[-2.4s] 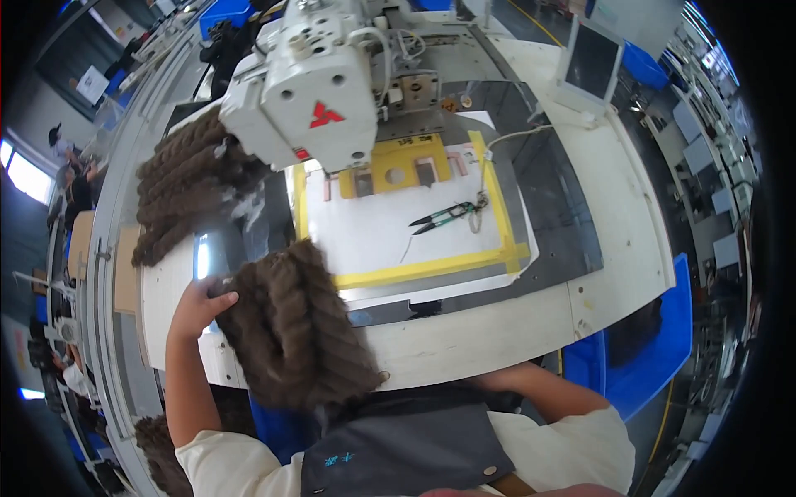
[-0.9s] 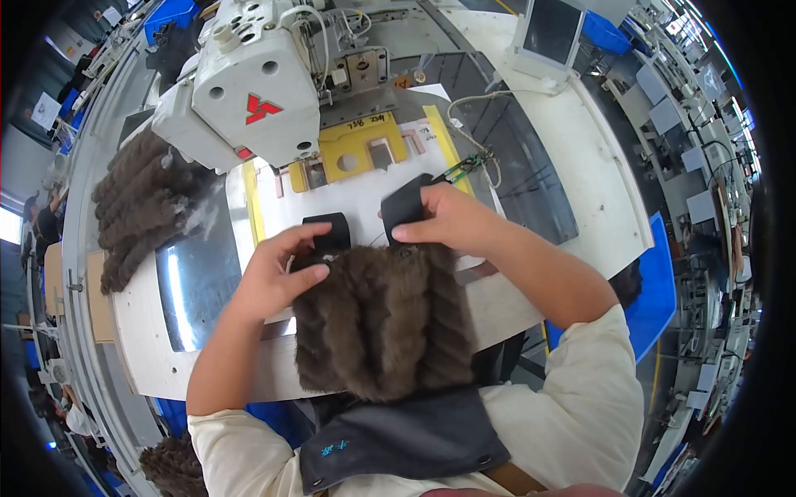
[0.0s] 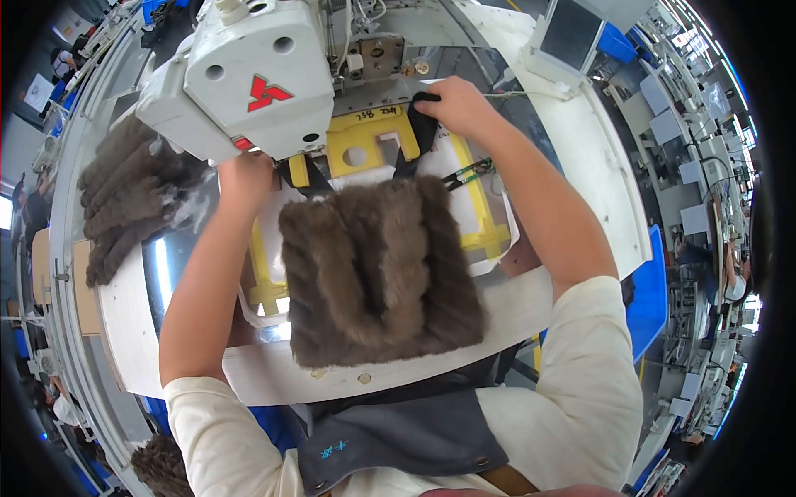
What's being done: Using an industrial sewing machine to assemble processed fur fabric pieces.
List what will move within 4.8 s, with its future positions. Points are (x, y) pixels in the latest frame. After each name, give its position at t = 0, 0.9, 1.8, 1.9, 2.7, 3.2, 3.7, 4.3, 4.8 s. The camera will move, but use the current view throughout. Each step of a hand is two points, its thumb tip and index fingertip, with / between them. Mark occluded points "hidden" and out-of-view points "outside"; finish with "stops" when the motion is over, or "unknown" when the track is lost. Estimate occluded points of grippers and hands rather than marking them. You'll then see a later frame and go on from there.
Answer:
brown fur bag panel with handle: (377, 271) (392, 275) (389, 274) (390, 272) (381, 245) (382, 242) (385, 240) (380, 244) (377, 239)
left hand: (267, 150)/(263, 136) (311, 232)/(324, 196) (317, 223)/(311, 203) (311, 233)/(299, 212) (286, 194)/(286, 180) (277, 204)/(275, 207) (279, 202)/(282, 197) (287, 206)/(286, 199) (291, 197)/(286, 191)
right hand: (416, 110)/(428, 102) (428, 156)/(432, 137) (450, 217)/(458, 194) (447, 221)/(450, 194) (431, 166)/(427, 151) (436, 184)/(428, 149) (434, 177)/(425, 153) (441, 168)/(433, 148) (444, 163)/(436, 144)

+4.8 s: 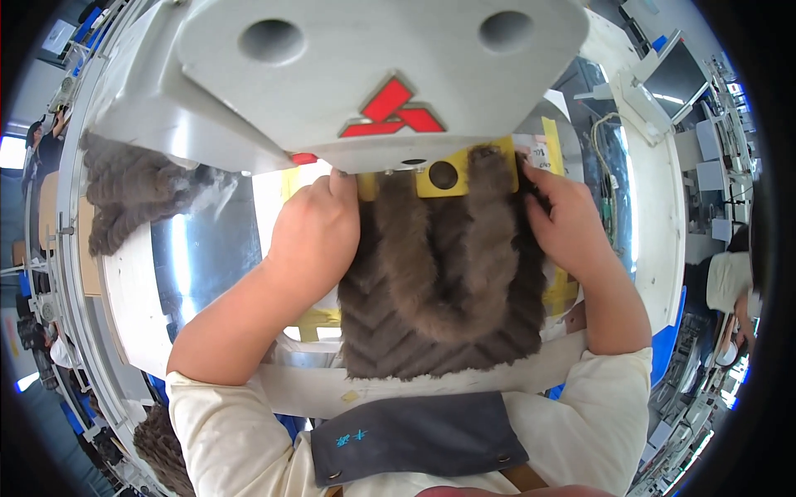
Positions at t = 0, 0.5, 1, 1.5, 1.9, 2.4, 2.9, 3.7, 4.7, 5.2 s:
brown fur bag panel with handle: (442, 273) (439, 277) (448, 282) (455, 291) (458, 282) (460, 279) (450, 282) (452, 285) (462, 279) (461, 277)
left hand: (342, 199)/(338, 191) (341, 221)/(346, 182) (337, 211)/(346, 187) (353, 232)/(365, 201) (437, 242)/(476, 204) (441, 237)/(470, 202) (427, 243)/(455, 206) stops
right hand: (532, 198)/(526, 169) (534, 203)/(527, 174) (524, 212)/(503, 159) (507, 224)/(480, 183) (500, 201)/(471, 169) (679, 88)/(687, 103) (677, 95)/(671, 87) (680, 88)/(669, 78) stops

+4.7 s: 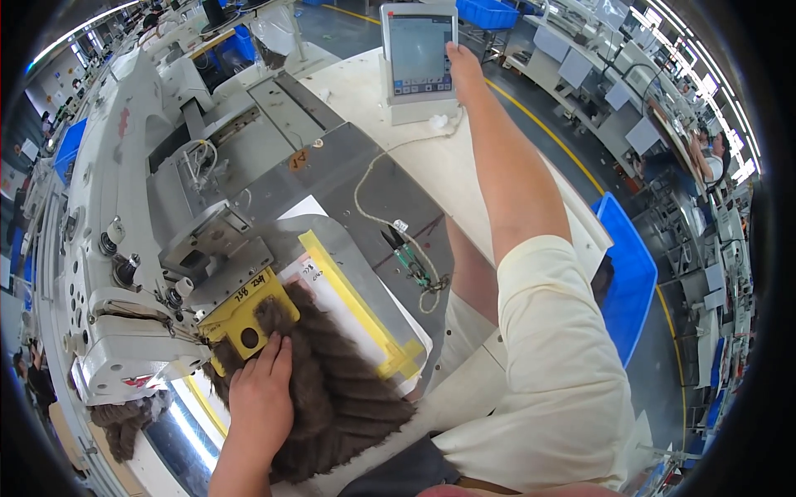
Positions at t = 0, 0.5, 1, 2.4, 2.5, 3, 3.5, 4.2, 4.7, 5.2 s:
brown fur bag panel with handle: (317, 388) (316, 386) (316, 385) (304, 370) (303, 371) (317, 385) (318, 385) (322, 383) (318, 385) (297, 396)
left hand: (278, 380)/(283, 342) (275, 382)/(281, 342) (275, 382)/(282, 344) (268, 367)/(270, 325) (268, 369)/(270, 327) (281, 388)/(282, 344) (282, 388)/(284, 343) (283, 387)/(286, 341) (278, 392)/(284, 344) (265, 401)/(270, 352)

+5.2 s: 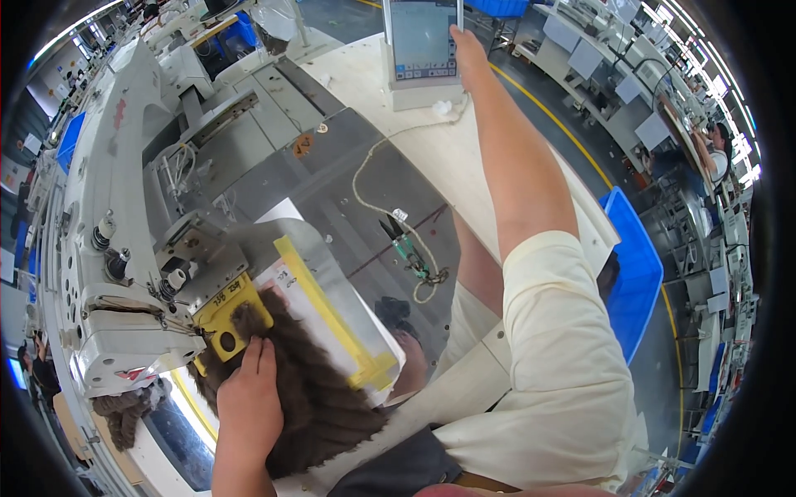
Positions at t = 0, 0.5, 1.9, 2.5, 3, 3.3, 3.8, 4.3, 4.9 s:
brown fur bag panel with handle: (291, 388) (267, 401) (258, 413) (261, 402) (271, 398) (267, 399) (272, 404) stops
left hand: (259, 392)/(265, 343) (239, 406)/(239, 358) (227, 402)/(223, 361) (237, 406)/(234, 358) (261, 402)/(251, 349) (256, 403)/(245, 349) (250, 392)/(244, 355) (246, 385)/(240, 350) (243, 385)/(238, 349)
right hand: (453, 27)/(446, 32) (460, 24)/(449, 29) (442, 75)/(463, 41) (432, 73)/(455, 38) (303, 204)/(295, 179) (286, 315)/(276, 296) (278, 353)/(254, 336) (280, 348)/(247, 334) (270, 334)/(246, 322)

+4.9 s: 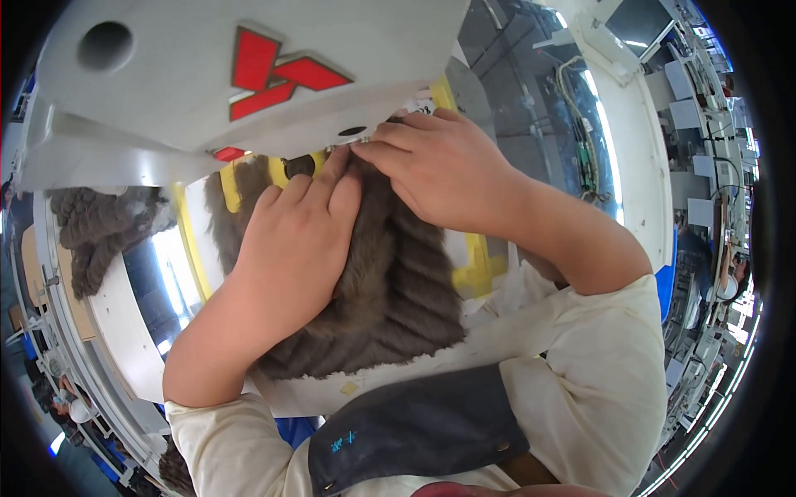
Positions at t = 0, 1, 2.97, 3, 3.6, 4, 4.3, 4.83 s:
brown fur bag panel with handle: (358, 273) (350, 272) (353, 271) (353, 271) (339, 258) (346, 256) (347, 252) (348, 262)
left hand: (320, 234)/(344, 178) (334, 215)/(347, 176) (332, 237)/(357, 181) (331, 235)/(357, 179) (303, 215)/(333, 160) (296, 216)/(331, 160) (282, 213)/(325, 155) (280, 225)/(325, 162)
right hand: (395, 174)/(365, 146) (397, 175)/(364, 155) (402, 143)/(377, 140) (402, 142)/(377, 140) (379, 115)/(348, 115) (392, 143)/(357, 129) (380, 178)/(346, 168) (377, 184)/(360, 183)

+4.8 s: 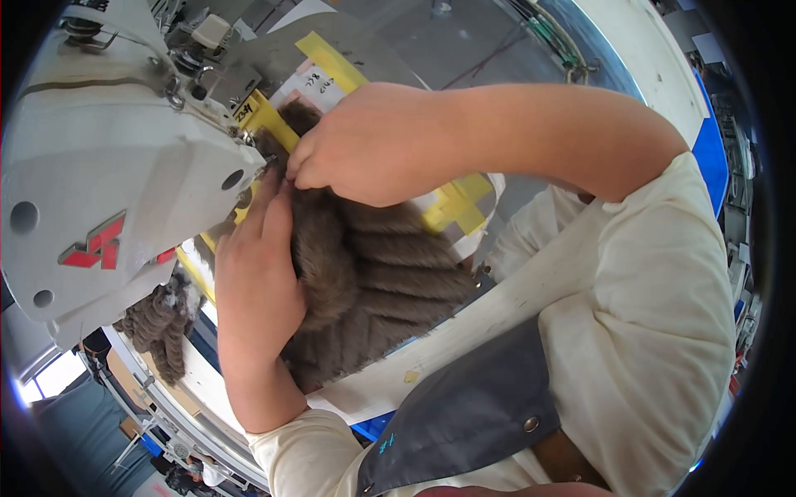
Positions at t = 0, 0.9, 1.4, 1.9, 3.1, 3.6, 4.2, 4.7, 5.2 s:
brown fur bag panel with handle: (351, 258) (359, 268) (355, 268) (392, 211) (725, 202) (681, 131) (689, 173) hidden hidden
left hand: (276, 254)/(283, 182) (327, 292)/(312, 200) (327, 276)/(308, 196) (249, 242)/(239, 230) (234, 223)/(233, 218) (222, 227)/(215, 221) (275, 202)/(266, 202) (296, 411)/(258, 409) outside
right hand: (339, 175)/(329, 180) (366, 193)/(371, 191) (379, 193)/(338, 182) (432, 120)/(422, 88) unknown

